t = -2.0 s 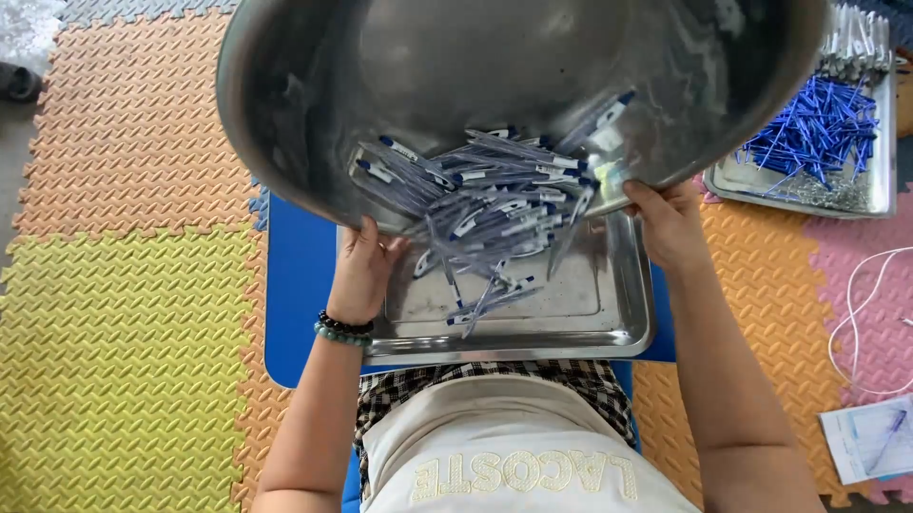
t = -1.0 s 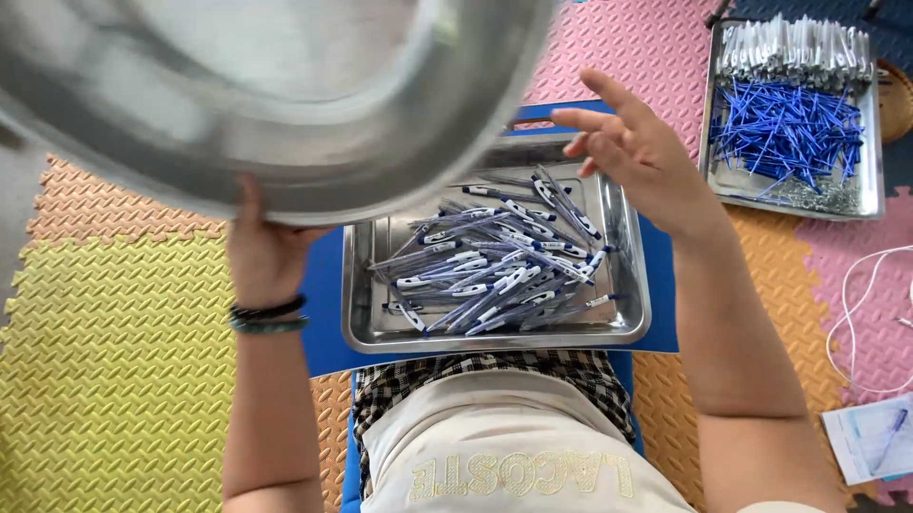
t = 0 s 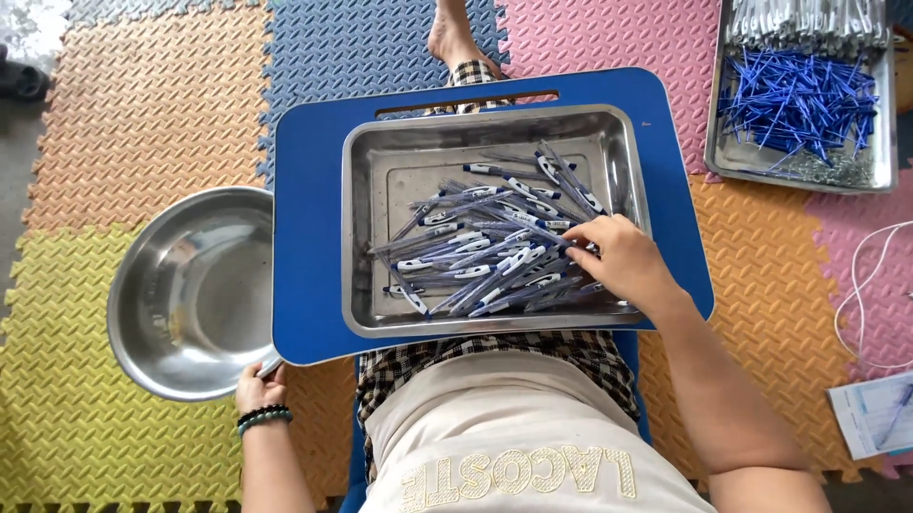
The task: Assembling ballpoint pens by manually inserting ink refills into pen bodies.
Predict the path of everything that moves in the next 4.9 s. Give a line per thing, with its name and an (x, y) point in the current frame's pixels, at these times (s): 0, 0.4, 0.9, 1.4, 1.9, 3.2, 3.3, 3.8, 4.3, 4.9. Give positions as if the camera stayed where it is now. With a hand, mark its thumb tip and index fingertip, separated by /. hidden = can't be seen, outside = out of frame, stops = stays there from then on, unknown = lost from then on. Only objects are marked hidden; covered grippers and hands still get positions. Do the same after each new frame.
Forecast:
round steel bowl: (211, 292) (197, 268) (158, 15) outside (714, 11) (634, 13) stops
clear pen with white clip: hidden hidden hidden hidden hidden (460, 211) (448, 201) (426, 219) (469, 231) (478, 236)
clear pen with white clip: hidden hidden hidden hidden hidden (609, 167) (634, 120) (590, 107) (551, 161) (536, 199)
left hand: (254, 358)/(264, 356) (246, 324)/(253, 318) (156, 146)/(148, 138) outside/(446, 9) (513, 142)/(510, 149) (455, 219)/(461, 201) (447, 211)/(451, 194) (420, 210)/(423, 189) (466, 229)/(467, 198) (476, 236)/(475, 203)
right hand: (574, 253)/(567, 238) (571, 236)/(564, 218) (503, 54)/(492, 27) outside (746, 80)/(728, 78) (615, 180)/(622, 168) (628, 151)/(642, 137) (581, 135)/(617, 54) (544, 163)/(523, 166) (496, 215)/(509, 205)

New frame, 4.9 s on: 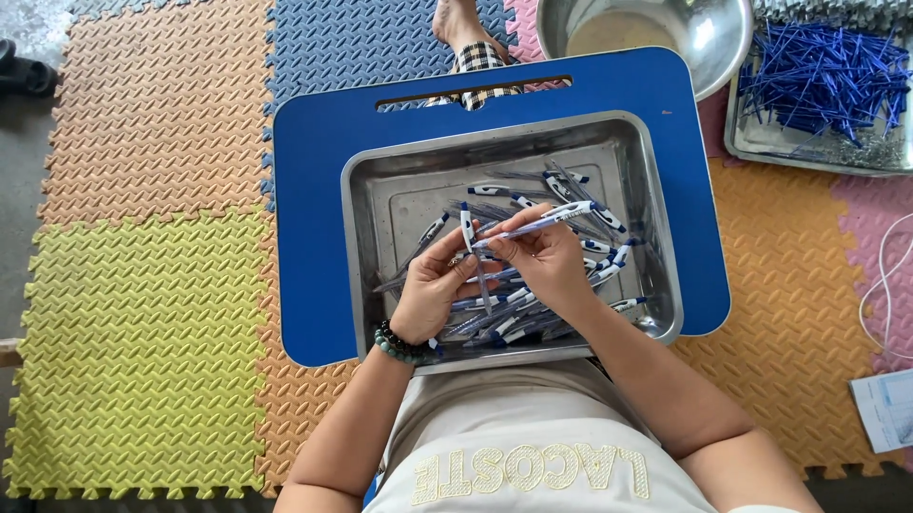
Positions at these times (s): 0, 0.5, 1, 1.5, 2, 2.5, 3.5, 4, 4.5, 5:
pile of blue and white pens: (522, 268) (522, 268) (522, 268) (522, 268) (522, 268) (515, 283) (528, 288) stops
clear pen with white clip: (475, 256) (475, 256) (477, 260) (495, 285) (469, 282) (423, 243) (428, 272) (422, 277) (406, 198) (418, 184)
clear pen with white clip: (535, 224) (535, 230) (564, 189) hidden hidden hidden hidden hidden hidden hidden
blue ink refill: hidden hidden hidden hidden hidden hidden (482, 227) (499, 216) (612, 122) (612, 123)
left hand: (473, 257)/(472, 221) (472, 257)/(468, 221) (474, 257)/(473, 223) (490, 288)/(500, 251) (468, 277)/(478, 242) (419, 239)/(423, 209) (435, 252)/(445, 243) (431, 257)/(443, 251) (403, 206)/(405, 193) (407, 183)/(409, 173)
right hand: (492, 240)/(506, 229) (488, 242)/(502, 231) (524, 227)/(535, 176) (504, 233)/(508, 237) (547, 137)/(548, 138) (493, 236)/(496, 235) (507, 210)/(493, 210) (511, 205)/(501, 206) (606, 121)/(602, 124) (605, 125)/(599, 123)

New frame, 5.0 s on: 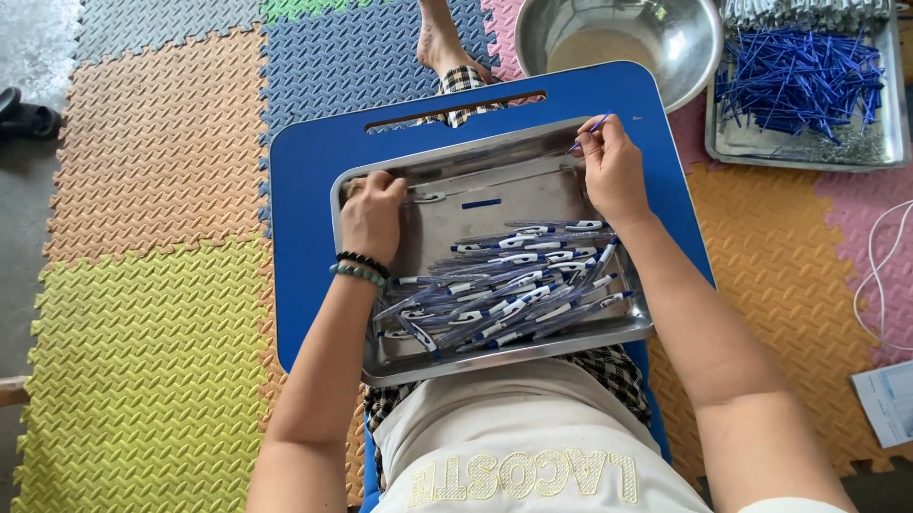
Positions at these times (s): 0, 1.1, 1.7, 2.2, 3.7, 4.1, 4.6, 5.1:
blue ink refill: (592, 131) (511, 157) (507, 206) (503, 215) (514, 229) stops
left hand: (400, 198)/(402, 189) (451, 232)/(447, 209) (461, 246)/(461, 215) stops
right hand: (586, 133)/(580, 132) (500, 166)/(500, 174) (470, 226)/(478, 218) (470, 232)/(477, 226) (473, 236)/(483, 226) (471, 240)/(481, 231) stops

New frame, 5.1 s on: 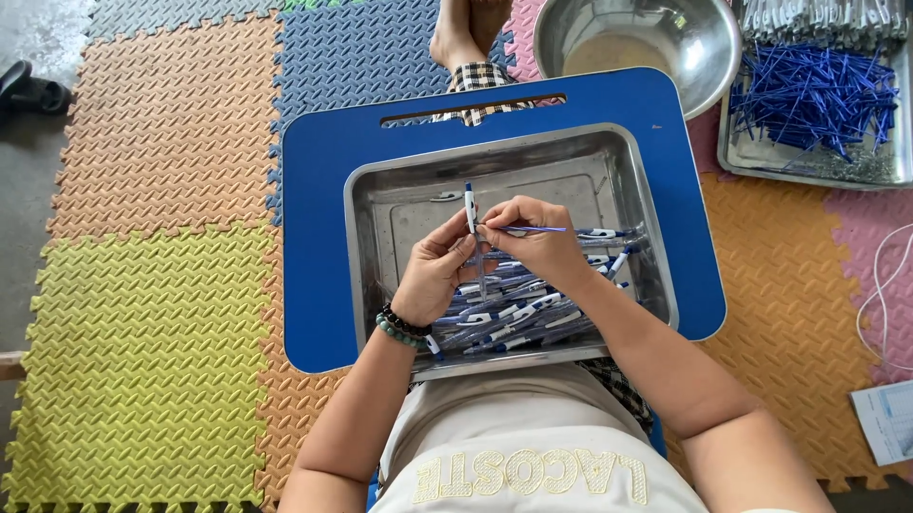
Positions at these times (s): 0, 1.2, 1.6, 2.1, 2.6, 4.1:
clear pen with white clip: (476, 241) (457, 235) (469, 250) (476, 262) (471, 265) (465, 252)
blue ink refill: (525, 229) hidden hidden (518, 188) stops
blue ink refill: hidden hidden hidden (517, 176) (518, 190) (522, 243)
left hand: (470, 239)/(469, 206) (453, 228)/(455, 205) (468, 239)/(471, 214) (474, 250)/(480, 227) (464, 252)/(473, 225) (451, 237)/(462, 237)
right hand: (481, 234)/(491, 229) (510, 201)/(511, 189) (475, 191)/(484, 195) (554, 128)/(548, 135) (544, 134)/(541, 147) (503, 214)/(488, 223)

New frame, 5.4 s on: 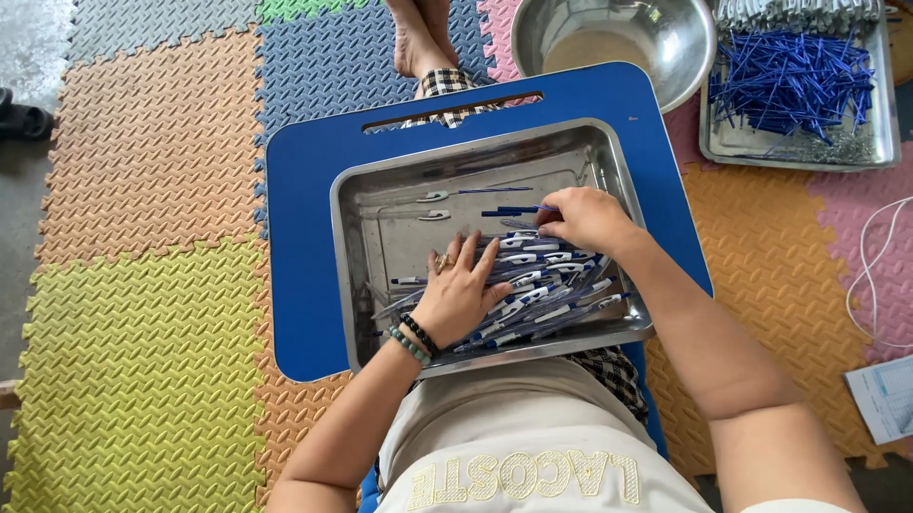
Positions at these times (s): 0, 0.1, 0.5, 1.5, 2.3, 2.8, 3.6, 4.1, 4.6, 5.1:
clear pen with white clip: hidden hidden hidden (465, 291) (480, 271) (482, 289) (485, 299) (484, 301) (480, 302) (487, 307)
blue ink refill: (531, 209) (528, 210) (533, 204) hidden (545, 240) (534, 255) (533, 282) (536, 274) (525, 254) (488, 221)
left hand: (510, 285)/(495, 241) (526, 314)/(504, 263) (497, 369)/(507, 352) (456, 288)/(470, 279) (476, 273)/(480, 254) (481, 293)/(479, 266) (482, 304)/(478, 273) (482, 305)/(478, 276) (479, 301)/(476, 273) (483, 308)/(479, 274)
right hand: (542, 231)/(544, 223) (538, 227)/(541, 219) (537, 211)/(541, 203) (475, 297)/(461, 296) (520, 238)/(513, 243) (494, 273)/(502, 267) (489, 287)/(500, 284) (492, 286)/(500, 280) (491, 275)/(493, 238) (489, 223)/(492, 199)

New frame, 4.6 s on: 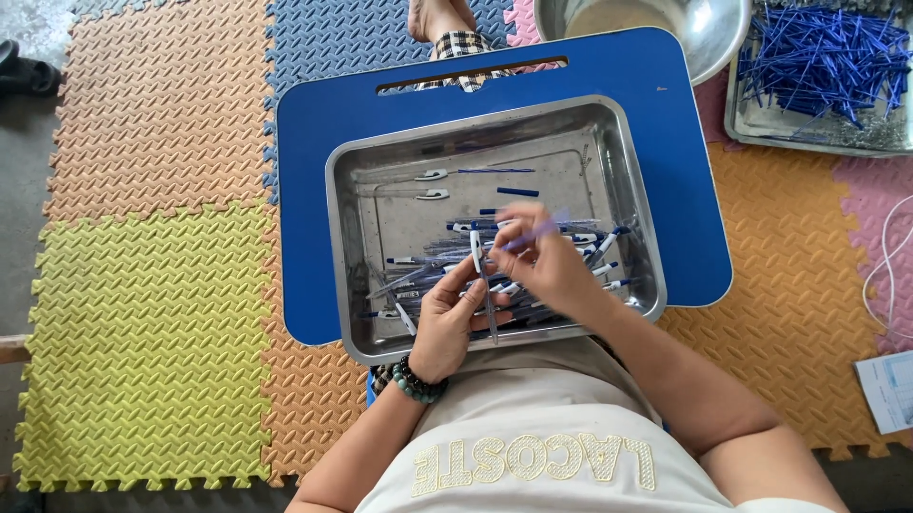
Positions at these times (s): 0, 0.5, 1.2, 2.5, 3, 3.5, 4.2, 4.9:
clear pen with white clip: (482, 282) (489, 288) (495, 297) (463, 280) (411, 234) (413, 205) stops
blue ink refill: (531, 235) (493, 198) (492, 194) (492, 194) (492, 194) (492, 194) (499, 189) (578, 185)
blue ink refill: hidden hidden (520, 190) (516, 240) (537, 224) (546, 139) (534, 153) (520, 171)
left hand: (481, 282)/(479, 252) (485, 289)/(482, 253) (492, 295)/(491, 256) (465, 260)/(479, 249) (414, 231)/(386, 190) (404, 205)/(408, 193) (409, 223)/(411, 216) (407, 263)/(414, 249)
right hand: (494, 256)/(498, 217) (494, 200)/(498, 174) (543, 122)/(533, 137) (507, 213)/(504, 224) (520, 192)/(511, 199) (546, 147)/(547, 143) (498, 202)/(490, 187) (546, 190)/(549, 183)

